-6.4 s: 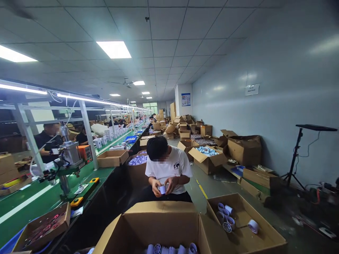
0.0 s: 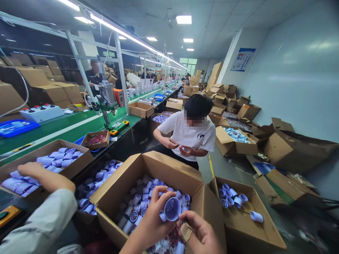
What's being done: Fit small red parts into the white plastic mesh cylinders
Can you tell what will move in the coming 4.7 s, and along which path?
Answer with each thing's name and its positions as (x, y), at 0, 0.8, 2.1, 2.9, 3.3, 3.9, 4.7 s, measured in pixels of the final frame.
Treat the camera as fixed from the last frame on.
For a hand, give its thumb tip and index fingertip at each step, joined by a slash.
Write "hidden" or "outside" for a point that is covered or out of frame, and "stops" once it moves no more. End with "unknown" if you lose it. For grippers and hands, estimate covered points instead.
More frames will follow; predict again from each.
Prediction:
white plastic mesh cylinder: (172, 209) (177, 220) (177, 210) (177, 220) (244, 220) hidden hidden
left hand: (174, 218)/(175, 196) (168, 225)/(178, 206) (175, 196)/(177, 202) unknown

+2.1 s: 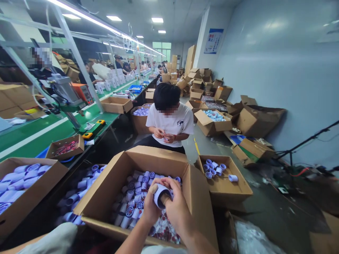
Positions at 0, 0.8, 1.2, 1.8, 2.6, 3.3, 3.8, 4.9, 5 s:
white plastic mesh cylinder: (162, 195) (167, 203) (222, 185) hidden hidden hidden hidden hidden hidden
white plastic mesh cylinder: hidden hidden hidden hidden (149, 217) (146, 219) (146, 224) (155, 205) (153, 204)
small red part: hidden hidden hidden hidden hidden (156, 198) (167, 185) (179, 190) (177, 193)
right hand: (162, 196)/(159, 181) (167, 204)/(168, 194) (218, 183)/(215, 185) (161, 216)/(161, 218) (163, 206)/(163, 210) (160, 196)/(156, 194) (166, 186)/(168, 184) (181, 198)/(183, 185) (181, 200)/(181, 188)

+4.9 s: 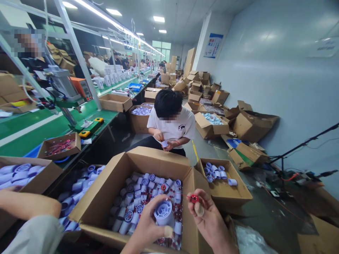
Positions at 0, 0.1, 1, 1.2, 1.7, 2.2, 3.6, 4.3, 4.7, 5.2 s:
white plastic mesh cylinder: (164, 213) (162, 212) (161, 197) (164, 194) (171, 196) (171, 200) (178, 205) (177, 204) (176, 208) (174, 216)
small red part: (194, 199) (192, 202) (188, 225) (183, 224) (183, 219) (182, 217) hidden hidden hidden hidden
left hand: (173, 238)/(167, 200) (174, 235)/(167, 199) (156, 187)/(162, 190) (157, 185)/(164, 189) (165, 189)/(170, 193) (165, 187)/(173, 199) (171, 194)/(178, 206) (173, 192)/(179, 207) (174, 191)/(175, 215) (176, 194)/(172, 214)
right hand: (198, 208)/(197, 193) (198, 211)/(195, 196) (187, 236)/(185, 221) (180, 234)/(178, 222) (180, 226)/(177, 216) (180, 223)/(176, 214) (190, 211)/(183, 205) (188, 212)/(178, 206) (184, 209)/(175, 211) (187, 211)/(177, 206)

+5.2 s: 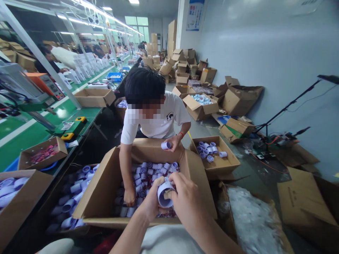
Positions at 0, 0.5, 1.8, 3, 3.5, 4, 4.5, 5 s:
white plastic mesh cylinder: hidden hidden hidden hidden (160, 186) (169, 185) (171, 185) (175, 180)
left hand: (165, 175)/(164, 193) (163, 178)/(160, 193) (176, 189)/(176, 196) (158, 198)/(154, 198) (158, 183)/(159, 182) (158, 187)/(167, 176) (160, 179)/(169, 175) (166, 170)/(170, 165)
right hand: (177, 187)/(167, 185) (175, 190)/(163, 191) (175, 186)/(176, 191) (197, 189)/(196, 197) (186, 184)/(181, 184) unknown

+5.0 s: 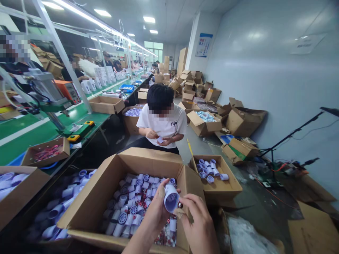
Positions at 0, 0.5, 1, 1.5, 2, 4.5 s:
white plastic mesh cylinder: (171, 198) (174, 196) (172, 196) (173, 196) (173, 197) (222, 178)
left hand: (163, 185)/(168, 181) (166, 184)/(176, 182) (164, 180)/(173, 179) (166, 182)/(172, 177) (169, 183)/(177, 182) (149, 219)/(148, 224)
right hand: (184, 206)/(178, 202) (179, 198)/(174, 197) (177, 201)/(173, 199) (180, 203)/(174, 197) (178, 204)/(175, 202) (163, 233)/(157, 237)

